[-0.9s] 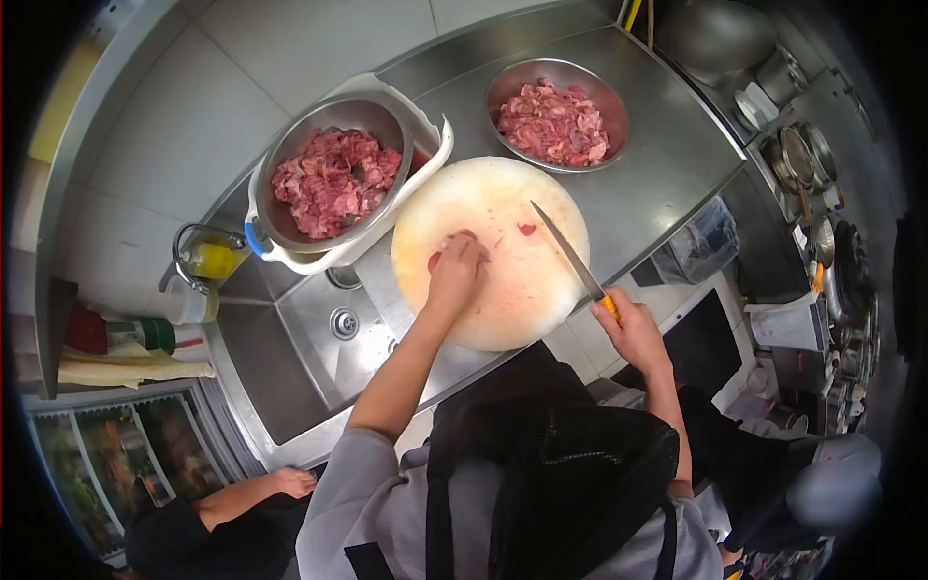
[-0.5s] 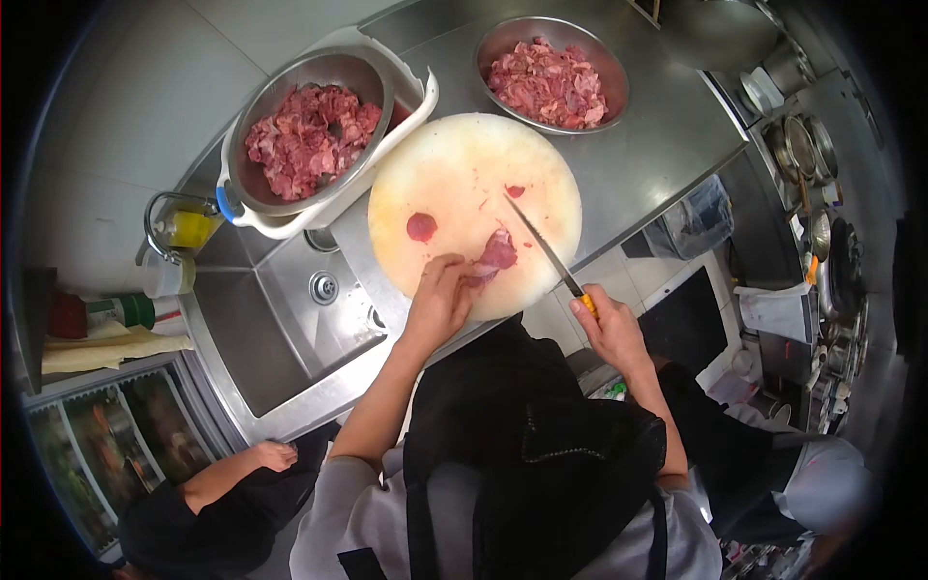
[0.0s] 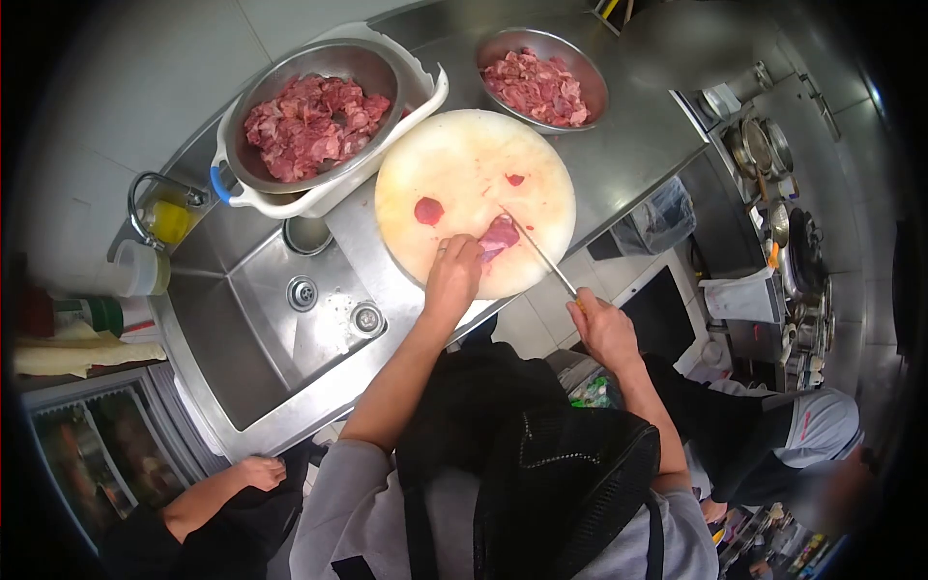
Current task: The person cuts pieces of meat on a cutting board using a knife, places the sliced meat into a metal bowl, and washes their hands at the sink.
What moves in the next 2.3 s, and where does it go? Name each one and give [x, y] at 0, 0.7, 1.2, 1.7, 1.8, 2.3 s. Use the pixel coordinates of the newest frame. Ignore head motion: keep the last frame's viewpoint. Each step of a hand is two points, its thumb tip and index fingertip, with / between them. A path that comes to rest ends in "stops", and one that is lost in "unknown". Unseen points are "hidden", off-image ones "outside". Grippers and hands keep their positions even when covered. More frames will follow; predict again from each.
yellow-handled knife: [547, 260] [551, 269] [534, 265] [537, 252] [529, 244] [551, 231]
right hand: [570, 310]/[584, 308] [576, 305]/[588, 300] [571, 302]/[578, 293] [582, 286]/[577, 270] [580, 280]/[576, 264] [578, 272]/[591, 268]

